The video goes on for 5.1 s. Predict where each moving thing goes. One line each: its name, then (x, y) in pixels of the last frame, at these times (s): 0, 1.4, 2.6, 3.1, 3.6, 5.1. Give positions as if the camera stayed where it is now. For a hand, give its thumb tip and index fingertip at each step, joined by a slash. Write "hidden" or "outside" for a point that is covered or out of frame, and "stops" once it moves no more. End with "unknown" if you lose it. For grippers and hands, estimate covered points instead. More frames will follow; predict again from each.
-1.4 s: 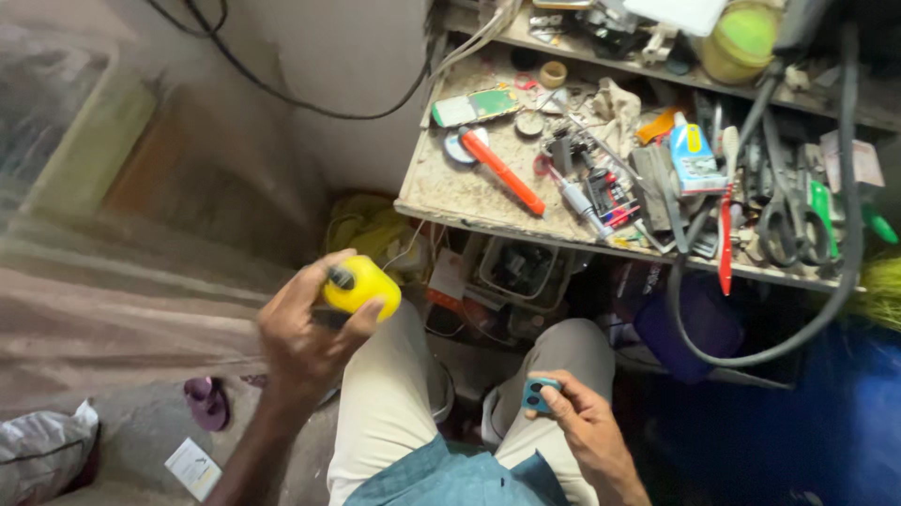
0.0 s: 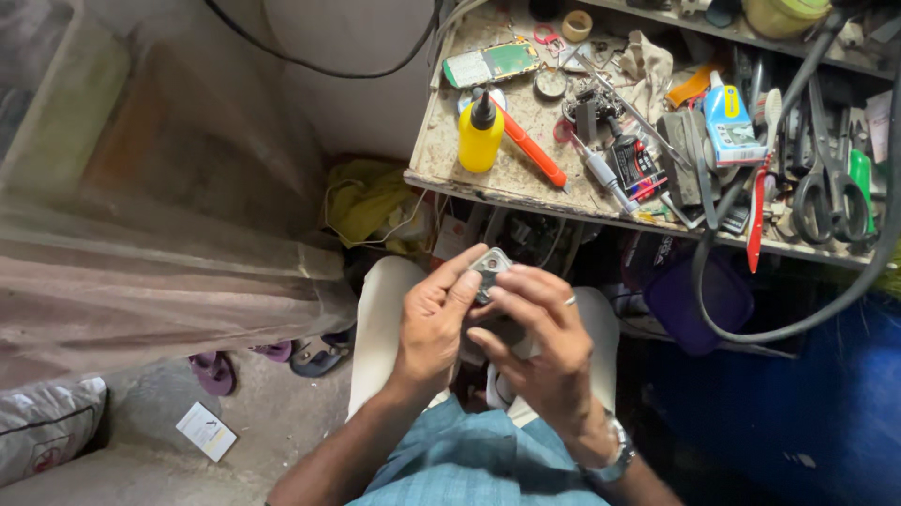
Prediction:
yellow squeeze bottle with black nozzle: (480, 136) (554, 312) (564, 317) (568, 316) (568, 316) (571, 269)
small square phone camera cover: (490, 270) (468, 265) (476, 272) (476, 273) (477, 272) (475, 264)
left hand: (472, 274)/(486, 248) (451, 264)/(460, 250) (455, 271)/(468, 257) (456, 271)/(469, 257) (459, 273)/(472, 255) (452, 262)/(467, 249)
right hand: (476, 330)/(496, 293) (547, 336)/(559, 279) (561, 344)/(567, 282) (567, 346)/(568, 282) (565, 344)/(571, 281) (571, 304)/(551, 258)

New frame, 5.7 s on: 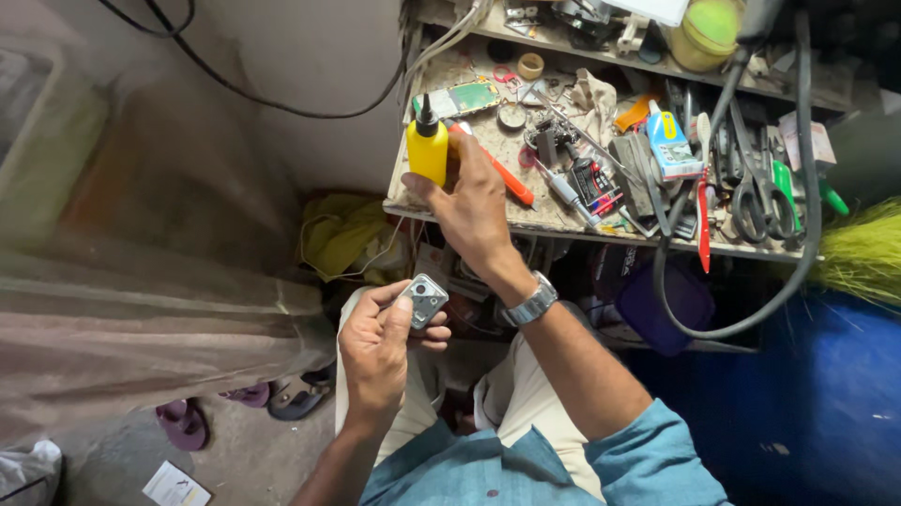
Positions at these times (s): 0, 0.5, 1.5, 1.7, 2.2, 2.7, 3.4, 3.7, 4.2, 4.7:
small square phone camera cover: (424, 298) (420, 294) (467, 241) stops
grey metal tweezers: (652, 188) (652, 188) (534, 216) (508, 223) (481, 233) stops
left hand: (402, 298)/(415, 286) (399, 295)/(408, 281) (451, 236)/(463, 223) (453, 237)/(464, 223) (459, 238)/(464, 227) stops
right hand: (406, 177)/(442, 133) (436, 205)/(474, 146) (588, 173)/(581, 173) (514, 235)/(513, 217) (485, 240)/(495, 234) stops

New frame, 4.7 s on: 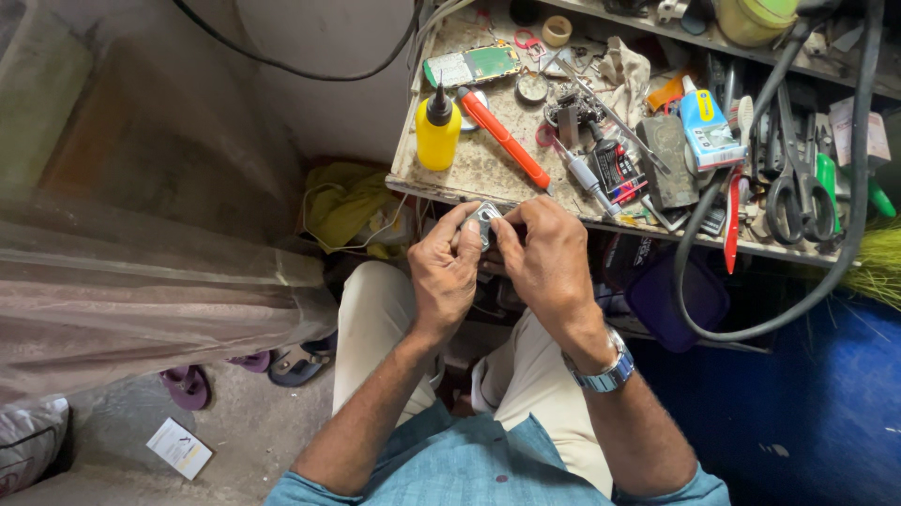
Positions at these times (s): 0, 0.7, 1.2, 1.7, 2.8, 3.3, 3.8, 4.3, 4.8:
left hand: (477, 223)/(478, 205) (477, 219)/(478, 202) (473, 212)/(477, 192) stops
right hand: (495, 222)/(511, 225) (505, 213)/(517, 214) (519, 227)/(523, 208) (505, 224)/(514, 221) (501, 221)/(510, 220) stops

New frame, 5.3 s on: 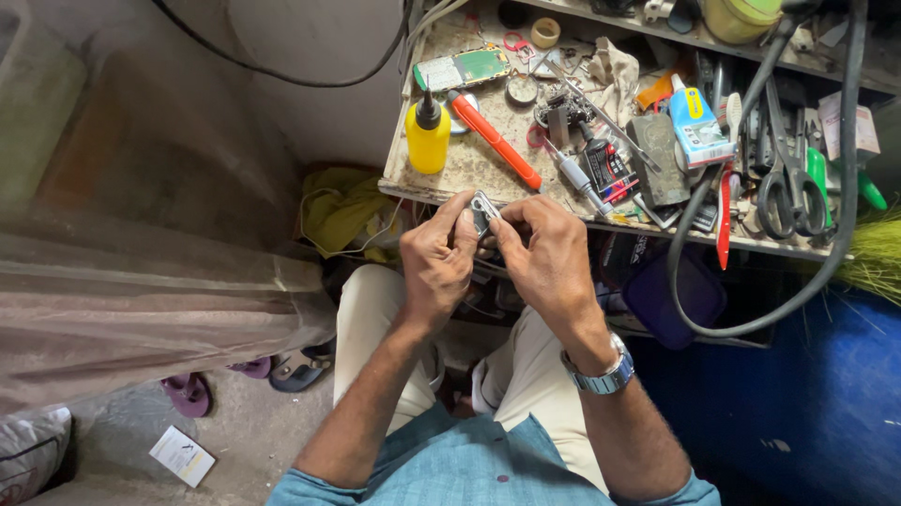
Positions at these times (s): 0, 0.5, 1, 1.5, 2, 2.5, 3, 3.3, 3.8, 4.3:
orange utility knife: (496, 141) (496, 141) (496, 141) (496, 141) (496, 141) (514, 132) (528, 224) (541, 228) (578, 272) (531, 226)
grey metal tweezers: (491, 211) (492, 212) (492, 211) (527, 188) (535, 182) (543, 176) (552, 169) stops
left hand: (471, 212)/(471, 188) (471, 212)/(472, 189) (472, 211)/(472, 188) (467, 206)/(474, 186) (459, 220)/(463, 207) (449, 210)/(459, 202) (459, 207)/(468, 196) stops
right hand: (494, 222)/(502, 218) (494, 223)/(502, 219) (494, 223)/(501, 221) (530, 199)/(539, 196) (523, 148)/(530, 147) (519, 152)/(533, 142) (531, 236)/(531, 216) (544, 237)/(535, 225) (608, 270)/(578, 248) (535, 247)/(529, 202)

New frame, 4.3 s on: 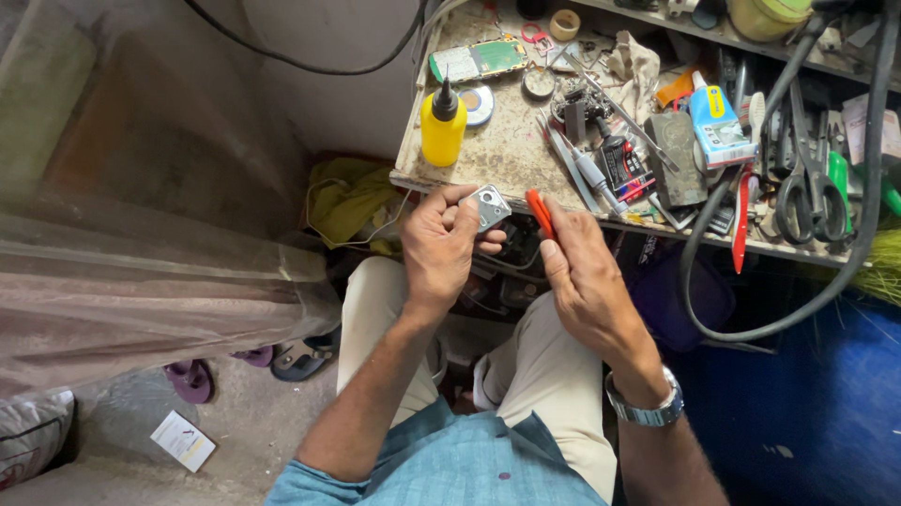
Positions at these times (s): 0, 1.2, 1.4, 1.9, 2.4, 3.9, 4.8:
orange utility knife: (545, 222) (521, 225) (519, 226) stops
right hand: (547, 244)/(543, 198) (537, 252)/(526, 215) (536, 256)/(526, 218) (528, 261)/(524, 225) stops

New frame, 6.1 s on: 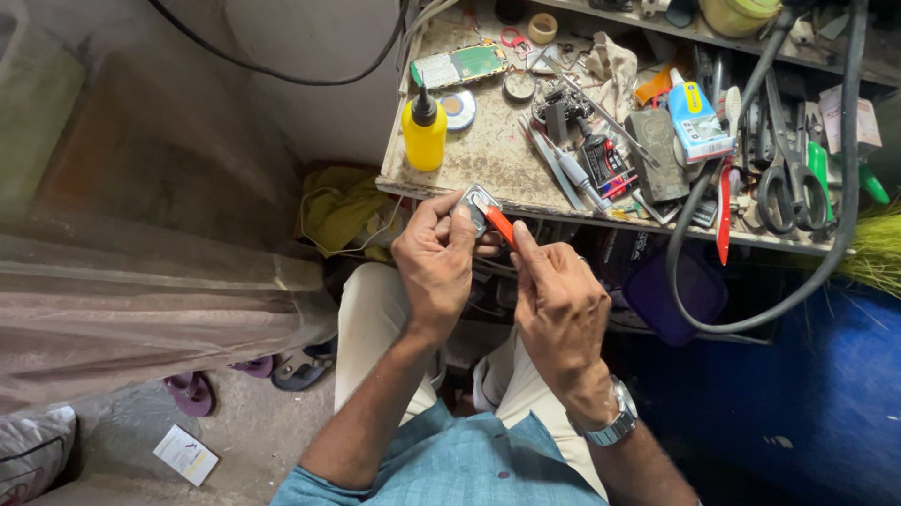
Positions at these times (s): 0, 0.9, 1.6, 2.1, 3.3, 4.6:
small square phone camera cover: (479, 207) (475, 206) (474, 206) (473, 207) (485, 188) (505, 215)
orange utility knife: (504, 228) (500, 225) (499, 225) (499, 226) (524, 230) (511, 280)
left hand: (466, 208)/(468, 194) (463, 208)/(463, 193) (464, 210)/(465, 194) (463, 211)/(464, 193) (490, 207)/(479, 177) (520, 232)/(493, 192)
right hand: (519, 259)/(515, 223) (516, 256)/(512, 221) (516, 256)/(511, 221) (514, 255)/(511, 222) (519, 242)/(526, 206) (508, 256)/(502, 251)

